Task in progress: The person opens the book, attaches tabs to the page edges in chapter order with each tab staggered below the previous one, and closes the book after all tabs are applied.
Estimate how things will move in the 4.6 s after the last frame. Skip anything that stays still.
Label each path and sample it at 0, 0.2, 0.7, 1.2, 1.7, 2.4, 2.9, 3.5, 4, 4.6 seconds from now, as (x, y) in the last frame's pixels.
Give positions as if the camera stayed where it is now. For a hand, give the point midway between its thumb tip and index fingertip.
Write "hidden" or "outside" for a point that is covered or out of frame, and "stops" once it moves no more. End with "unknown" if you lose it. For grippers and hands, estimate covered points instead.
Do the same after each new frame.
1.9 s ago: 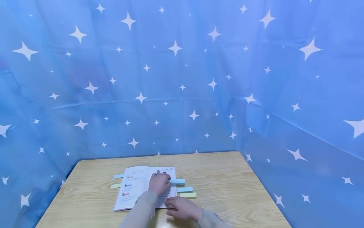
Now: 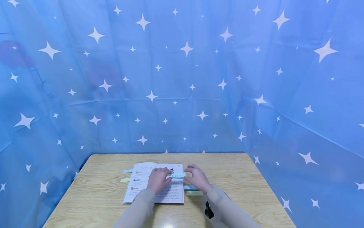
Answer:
light blue sticky tab pad: (178, 175) (178, 177) (178, 176) (177, 176) (177, 177) (175, 176) (177, 174) (185, 181) (196, 193) (196, 201)
single light blue sticky tab: hidden hidden hidden hidden (178, 174) (180, 171) (181, 168) (185, 167) (185, 170) (186, 171)
left hand: (176, 176) (176, 176) (176, 175) (176, 175) (176, 176) (173, 175) (175, 175) (183, 181) (193, 192) (192, 201)
right hand: (189, 175) (188, 173) (189, 174) (187, 174) (186, 173) (190, 170) (192, 168) (194, 167) (196, 170) (197, 172)

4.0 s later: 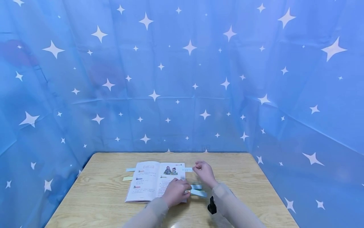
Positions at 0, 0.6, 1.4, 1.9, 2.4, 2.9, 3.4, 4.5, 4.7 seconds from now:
light blue sticky tab pad: (198, 193) (198, 201) stops
single light blue sticky tab: (188, 169) (188, 171) (189, 176) (190, 184) (188, 188) (188, 190) stops
left hand: (196, 192) (195, 201) (193, 203) (185, 188) (182, 190) (183, 192) (185, 193) (185, 196) (185, 196)
right hand: (199, 170) (200, 172) (202, 176) (200, 182) (199, 188) (199, 190) (198, 190) (196, 189) (192, 189)

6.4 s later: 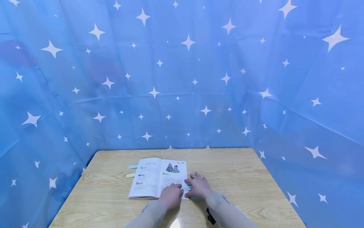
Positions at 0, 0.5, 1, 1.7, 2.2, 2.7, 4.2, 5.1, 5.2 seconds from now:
left hand: (187, 193) (188, 191) (189, 193) (190, 193) (186, 194) (179, 192) (157, 184) (163, 192) (163, 192)
right hand: (189, 189) (189, 189) (190, 189) (190, 189) (190, 189) (194, 185) (183, 206) stops

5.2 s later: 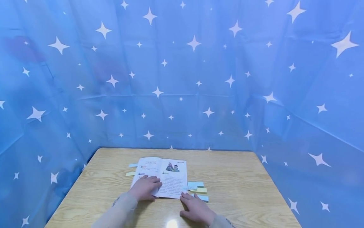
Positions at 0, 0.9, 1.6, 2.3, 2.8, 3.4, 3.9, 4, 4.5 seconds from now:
left hand: (163, 193) (168, 193) (158, 183) (152, 184) (152, 187) (147, 188) (147, 187) (145, 186) (135, 181)
right hand: (184, 206) (185, 207) (185, 208) (185, 206) (182, 206) (166, 199) (162, 199) stops

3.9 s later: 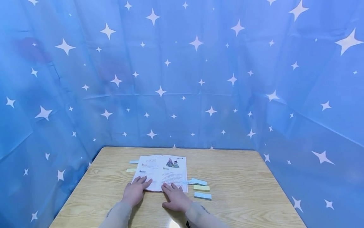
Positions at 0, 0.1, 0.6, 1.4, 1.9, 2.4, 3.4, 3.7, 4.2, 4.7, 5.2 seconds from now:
pink-covered book: (161, 174) (161, 174) (161, 173) (162, 172) (163, 171) (164, 169) (175, 171) stops
left hand: (151, 185) (149, 184) (139, 178) (145, 176) (151, 174) (157, 170) (176, 175) (179, 177) (181, 186) (181, 188) (176, 181)
right hand: (165, 196) (166, 196) (166, 196) (166, 197) (166, 197) (166, 196) (175, 198) (183, 196) (190, 192) (184, 198) (180, 198)

